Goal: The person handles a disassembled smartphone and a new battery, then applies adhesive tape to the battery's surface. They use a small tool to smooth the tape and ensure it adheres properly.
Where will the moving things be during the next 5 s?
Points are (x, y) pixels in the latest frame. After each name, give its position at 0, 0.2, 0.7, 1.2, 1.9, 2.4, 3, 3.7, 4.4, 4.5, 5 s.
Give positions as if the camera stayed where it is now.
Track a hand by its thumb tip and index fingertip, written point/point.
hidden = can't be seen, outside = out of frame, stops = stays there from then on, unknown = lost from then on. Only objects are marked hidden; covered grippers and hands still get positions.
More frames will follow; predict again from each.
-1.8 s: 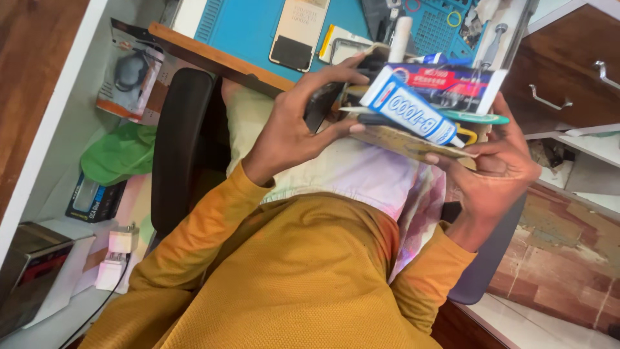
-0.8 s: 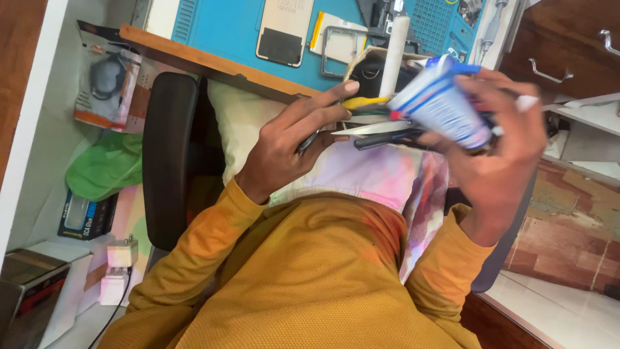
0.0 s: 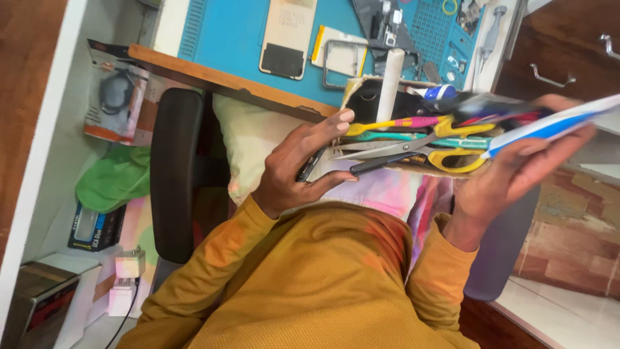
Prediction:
cardboard box of tools: (412, 128) (406, 124) (427, 119) (448, 107) (442, 123) hidden hidden hidden hidden hidden hidden
blue and white B-7000 glue tube: (547, 126) (465, 132) (454, 134) (465, 123) (452, 141) hidden hidden hidden hidden hidden hidden
black and red No.7000 glue tube: (499, 109) (411, 125) (502, 116) (500, 77) (492, 109) hidden hidden hidden hidden hidden hidden
black and grey phone chassis: (311, 165) (304, 165) (307, 159) (315, 153) (295, 164) (269, 149) (273, 160) (279, 184) (259, 182) (273, 182) (274, 90)
left hand: (358, 180)/(342, 122) (351, 172)/(339, 119) (356, 169)/(346, 113) (356, 152)/(358, 112) (335, 147)/(334, 77) (271, 94)/(278, 57) (252, 97)/(263, 73) (260, 110)/(277, 84) (229, 122)/(253, 95) (224, 115)/(272, 98) outside
right hand: (531, 141)/(560, 110) (432, 143)/(489, 109) (424, 164)/(556, 81) (458, 170)/(614, 52) (447, 172)/(589, 123) unknown

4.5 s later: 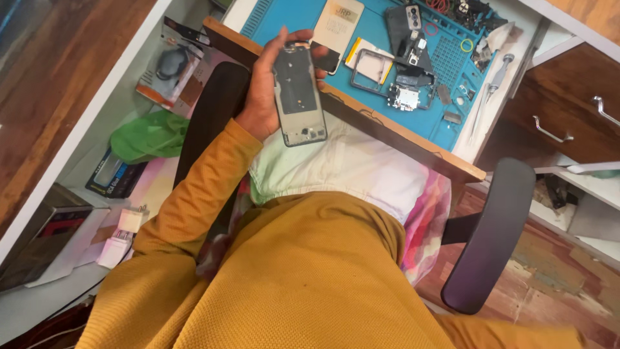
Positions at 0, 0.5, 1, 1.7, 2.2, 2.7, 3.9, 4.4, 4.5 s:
black and grey phone chassis: (298, 93) (310, 16) (306, 35) (303, 47) (315, 46) (302, 22) outside stops
JRP replacement phone screen: (336, 32) (336, 32) (336, 32) (336, 32) (336, 32) (336, 32) (336, 32) (357, 11) (360, 9)
crumpled white tissue: (496, 39) (496, 39) (497, 34) (360, 81) (361, 74) (314, 124) (505, 41) stops
left hand: (282, 28)/(312, 31) outside outside/(351, 1) outside outside/(368, 5) outside outside stops
right hand: (502, 208)/(577, 157) (414, 98)/(420, 61) outside (334, 34)/(335, 25) (344, 39)/(343, 27) (322, 82)/(305, 73) (319, 29)/(329, 39) outside/(369, 7) outside/(378, 3)

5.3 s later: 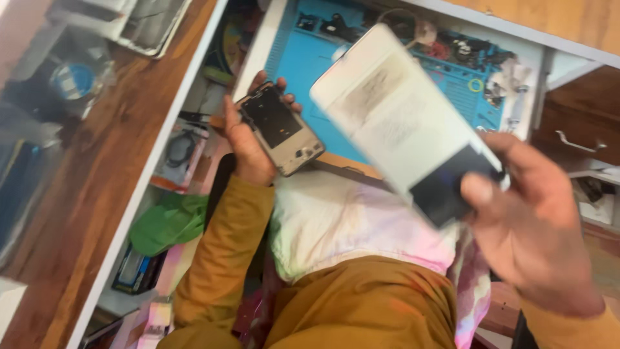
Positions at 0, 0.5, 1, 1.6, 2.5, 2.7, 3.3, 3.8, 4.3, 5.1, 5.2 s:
black and grey phone chassis: (279, 128) (284, 122) (307, 122) (309, 122) (314, 125) (324, 126) stops
JRP replacement phone screen: (407, 126) (493, 249) (506, 202) (559, 125) (603, 125) (594, 129) outside outside outside outside outside
phone motherboard: (425, 150) (425, 150) (425, 150) (425, 150) (425, 150) (425, 150) (443, 148) (432, 135) (451, 105) (463, 106) (463, 106)
left hand: (224, 92)/(263, 71) (236, 82)/(278, 69) (287, 68)/(296, 63) (333, 90)/(317, 74) (337, 107)/(329, 76) (385, 143)/(389, 110) (454, 165)/(465, 145) (454, 152)/(473, 135) (460, 123)/(475, 97) (429, 136)/(428, 134) (430, 133)/(427, 134)
right hand: (477, 186)/(465, 145) (570, 270)/(518, 238) (530, 166)/(494, 166) (574, 136)/(566, 132) (615, 137)/(612, 134) (606, 140)/(602, 137) outside outside outside outside outside

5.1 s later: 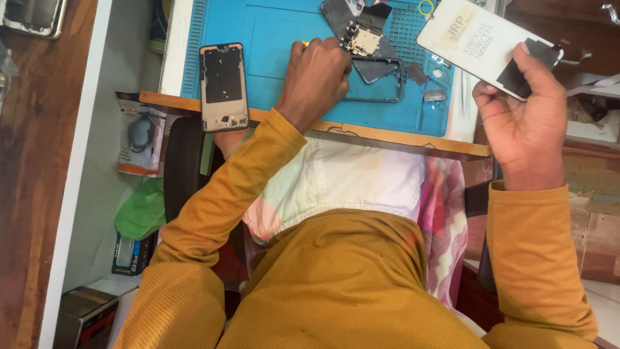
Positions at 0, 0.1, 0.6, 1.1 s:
left hand: (340, 78)/(339, 76) (341, 76)/(338, 77) (342, 26)/(343, 19) (346, 18)/(339, 2)
right hand: (525, 50)/(526, 50) (525, 50)/(524, 50) (520, 48)/(517, 48) (515, 49)/(510, 48)

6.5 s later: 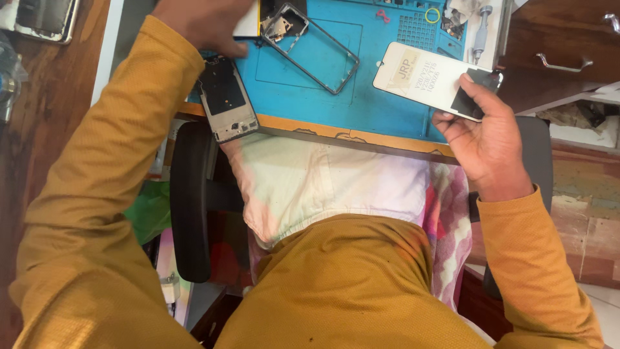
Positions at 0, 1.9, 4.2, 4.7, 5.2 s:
JRP replacement phone screen: (436, 81) (347, 71) (352, 80) (354, 84) (360, 78)
left hand: (253, 57)/(271, 5) (325, 67)/(320, 52) (333, 74)/(330, 57) (329, 70)/(334, 56) (338, 80)/(339, 55)

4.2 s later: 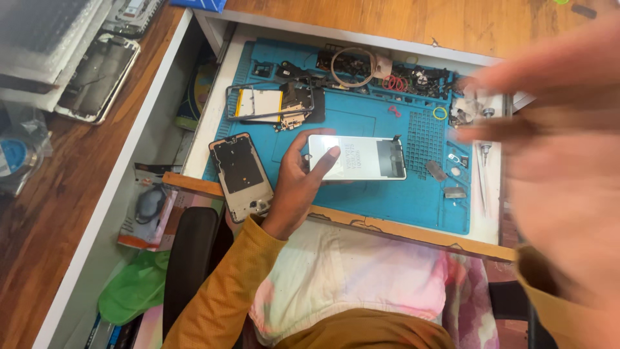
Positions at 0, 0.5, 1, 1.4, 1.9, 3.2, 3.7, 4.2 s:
JRP replacement phone screen: (356, 158) (359, 162) (365, 157) (366, 154) (330, 180) (320, 213) (300, 199) (305, 200)
left hand: (338, 151)/(335, 135) (334, 148)/(339, 135) (343, 158)/(344, 134) (355, 172)/(344, 141) (334, 174)/(297, 106) (297, 146)/(370, 143) (283, 147)/(324, 122) (295, 149)/(332, 127)
right hand: (438, 265)/(482, 83) (382, 197)/(370, 135) (383, 191)/(378, 133) (380, 193)/(380, 137) (360, 234)/(341, 191) (362, 188)/(355, 136) (454, 183)/(463, 165) (451, 187)/(450, 175)

